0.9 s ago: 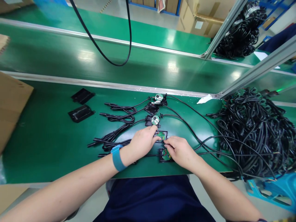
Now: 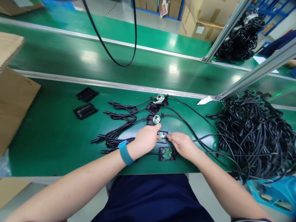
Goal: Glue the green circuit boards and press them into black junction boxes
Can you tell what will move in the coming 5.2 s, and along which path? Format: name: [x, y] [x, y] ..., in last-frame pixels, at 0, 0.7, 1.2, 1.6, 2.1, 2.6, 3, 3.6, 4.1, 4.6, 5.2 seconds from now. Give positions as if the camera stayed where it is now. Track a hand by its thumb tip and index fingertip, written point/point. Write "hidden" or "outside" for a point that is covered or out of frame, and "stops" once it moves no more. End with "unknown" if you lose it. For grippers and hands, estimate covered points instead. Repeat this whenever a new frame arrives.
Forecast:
left hand: [158, 136]/[158, 133] [158, 137]/[159, 132] [158, 136]/[158, 130] [154, 136]/[150, 140] [154, 134]/[151, 141] [153, 135]/[150, 141] [152, 134]/[149, 139] [152, 135]/[149, 141] [149, 139]/[151, 140] [148, 132]/[145, 133] [145, 119]/[145, 117]
right hand: [169, 138]/[165, 140] [172, 141]/[164, 136] [168, 143]/[163, 138] [161, 145]/[162, 140] [166, 143]/[159, 136] [165, 144]/[156, 134] [164, 144]/[156, 134] [167, 145]/[157, 134] [164, 145]/[155, 136] [165, 140]/[158, 132] [166, 117]/[163, 116]

